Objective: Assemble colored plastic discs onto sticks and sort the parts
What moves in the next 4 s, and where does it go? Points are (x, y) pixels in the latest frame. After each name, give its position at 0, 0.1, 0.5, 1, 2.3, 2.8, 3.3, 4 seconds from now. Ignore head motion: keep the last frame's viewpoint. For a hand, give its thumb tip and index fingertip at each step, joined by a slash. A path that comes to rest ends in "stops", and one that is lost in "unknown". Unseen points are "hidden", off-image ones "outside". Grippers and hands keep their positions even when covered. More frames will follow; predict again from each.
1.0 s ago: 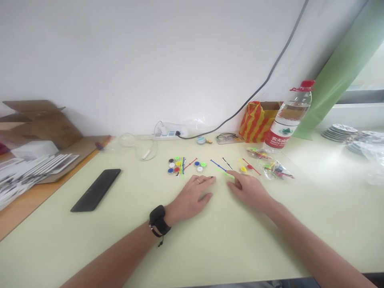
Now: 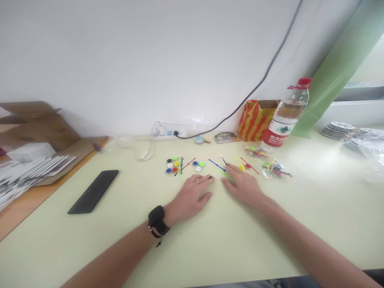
black plastic disc: (210, 178) (211, 178) (211, 179) (211, 179) (212, 183) (213, 188) stops
black plastic stick: (226, 163) (226, 163) (229, 167) (233, 166) (219, 179) (212, 186) (214, 188) (215, 189)
left hand: (211, 194)/(217, 181) (211, 194)/(218, 183) (211, 196)/(218, 183) (211, 195)/(218, 183) (209, 197)/(221, 188) (209, 193)/(214, 187) (207, 189)/(218, 188) (214, 200)/(219, 184)
right hand: (226, 179)/(224, 168) (226, 179)/(224, 169) (226, 179)/(225, 169) (232, 172)/(229, 166) (227, 178)/(223, 178) (221, 184)/(220, 181) (219, 185)/(221, 186) (221, 184)/(220, 180)

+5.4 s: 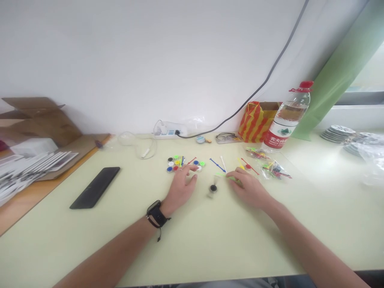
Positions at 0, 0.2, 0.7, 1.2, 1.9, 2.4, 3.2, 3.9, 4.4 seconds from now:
black plastic disc: (214, 188) (214, 188) (214, 188) (214, 188) (214, 188) (213, 189) (224, 180) hidden hidden
black plastic stick: (214, 188) (214, 188) (214, 188) (214, 188) (214, 188) (213, 189) (225, 180) hidden hidden
white plastic disc: (199, 168) (198, 168) (198, 173) (197, 179) (196, 180) (196, 180) (199, 181) (208, 186) (208, 185)
green plastic stick: (226, 178) (227, 178) (235, 171) (231, 172) (224, 179) (225, 179) (234, 174) (232, 170) hidden
left hand: (195, 175)/(199, 170) (192, 175)/(201, 168) (194, 180)/(206, 170) (199, 179)/(203, 178) (199, 180)/(203, 182) (199, 180)/(203, 182) (201, 182)/(206, 180) (208, 187)/(211, 180) (209, 189)/(213, 185)
right hand: (233, 182)/(226, 178) (235, 182)/(229, 182) (240, 177)/(236, 172) (236, 170)/(236, 177) (224, 178)/(224, 182) (225, 177)/(225, 182) (235, 172)/(234, 175) (234, 173)/(230, 173) (233, 180)/(226, 171)

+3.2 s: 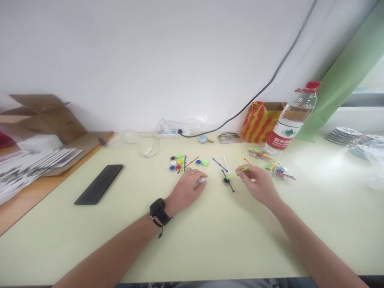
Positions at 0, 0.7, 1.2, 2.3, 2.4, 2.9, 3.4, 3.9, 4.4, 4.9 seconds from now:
black plastic disc: (226, 180) hidden hidden (249, 170) stops
black plastic stick: (227, 180) hidden hidden (250, 169) stops
white plastic disc: (202, 180) (211, 186) stops
white plastic stick: (226, 162) (226, 162) (226, 162) (225, 177) (220, 179) (214, 184) (214, 187) (216, 185) (216, 186) (213, 186)
green plastic stick: (237, 174) (235, 170) hidden (238, 165) stops
left hand: (204, 182)/(209, 179) (211, 186)/(214, 179) (211, 188)/(216, 184) (208, 183)/(212, 170) (206, 180)/(209, 167) (210, 187)/(213, 186) (212, 190)/(216, 185) (215, 190)/(217, 189) (215, 198)/(217, 190) (204, 179)/(208, 171)
right hand: (238, 172)/(237, 175) (237, 173)/(233, 173) (235, 180)/(229, 171) (228, 182)/(223, 177) (228, 182)/(222, 184) (226, 183)/(221, 190) (227, 183)/(221, 191) (225, 180)/(223, 186) (227, 179)/(224, 175) (238, 175)/(254, 203)

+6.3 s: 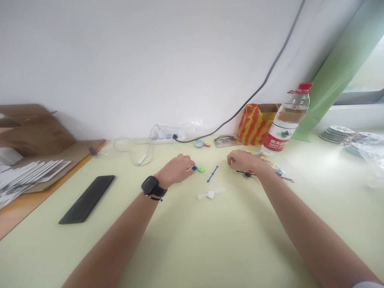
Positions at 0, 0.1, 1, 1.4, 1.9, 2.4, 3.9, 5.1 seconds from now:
green plastic disc: (201, 169) (201, 169) (202, 170) (201, 163) (199, 163) (200, 162) (196, 171) (197, 155)
green plastic stick: (230, 167) (231, 168) (224, 165) (218, 155) (202, 162) (201, 162) (196, 170) (197, 154)
left hand: (195, 170)/(196, 168) (194, 171)/(195, 170) (203, 171)/(204, 170) (203, 167)/(202, 164) (206, 171)/(207, 163) (206, 167)/(205, 165) (199, 176)/(195, 172) (199, 154)/(199, 152)
right hand: (237, 168)/(232, 168) (238, 168)/(233, 168) (230, 165)/(226, 166) (222, 154)/(223, 155) (208, 160)/(202, 162) (205, 165)/(206, 162) (223, 136)/(221, 158) (208, 152)/(206, 139)

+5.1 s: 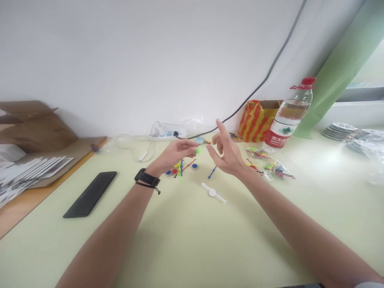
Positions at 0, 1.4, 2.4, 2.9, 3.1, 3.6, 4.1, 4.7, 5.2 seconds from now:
white plastic disc: (212, 193) (212, 193) (219, 190) (239, 170) stops
white plastic stick: (213, 193) (213, 193) (218, 190) (237, 168) stops
green plastic disc: (198, 150) (202, 155) (199, 153) (201, 156) (204, 155) (229, 155) hidden hidden hidden
green plastic stick: (198, 150) (202, 155) (199, 151) (201, 156) (204, 155) (229, 155) hidden hidden hidden
blue plastic disc: (194, 166) (194, 166) (194, 166) (194, 166) (194, 166) (194, 166) (196, 165) (195, 157) (200, 155)
blue plastic stick: (213, 171) (213, 171) (213, 171) (213, 171) (213, 171) (213, 171) (214, 170) (207, 158) (197, 157)
left hand: (199, 150)/(200, 148) (202, 155)/(202, 154) (200, 152)/(200, 152) (203, 155)/(201, 154) (204, 153)/(202, 155) (200, 164)/(199, 161) (198, 170)/(196, 166) (197, 168)/(198, 158) (203, 162)/(203, 156)
right hand: (209, 147)/(206, 134) (213, 143)/(219, 156) (221, 196)/(222, 190) (222, 161)/(222, 158) (208, 159)/(204, 152) (234, 159)/(235, 161) (219, 167)/(215, 167) (214, 161)/(213, 160) (205, 158)/(199, 154)

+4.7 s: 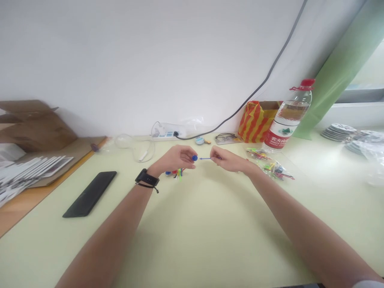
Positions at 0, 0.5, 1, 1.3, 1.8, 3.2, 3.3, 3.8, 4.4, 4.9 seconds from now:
blue plastic disc: (194, 158) (200, 156) (201, 156) (201, 157) (200, 151) (200, 151) (201, 151) (199, 149) (202, 155) (227, 160)
blue plastic stick: (207, 158) (197, 157) (201, 157) (202, 157) (200, 151) (201, 152) (201, 152) (199, 150) (203, 155) (227, 160)
left hand: (197, 168)/(198, 158) (203, 162)/(202, 156) (205, 161)/(202, 159) (205, 162)/(202, 159) (200, 152)/(200, 148) (200, 151)/(200, 148) (200, 152)/(200, 148) (198, 150)/(198, 147) (202, 157)/(201, 151) (180, 156)/(173, 150)
right hand: (213, 161)/(213, 160) (204, 158)/(199, 154) (206, 157)/(206, 155) (208, 157)/(207, 156) (209, 148)/(205, 148) (209, 143)/(212, 128) (211, 141)/(218, 123) (206, 146)/(215, 159) (201, 152)/(206, 161) (228, 161)/(231, 162)

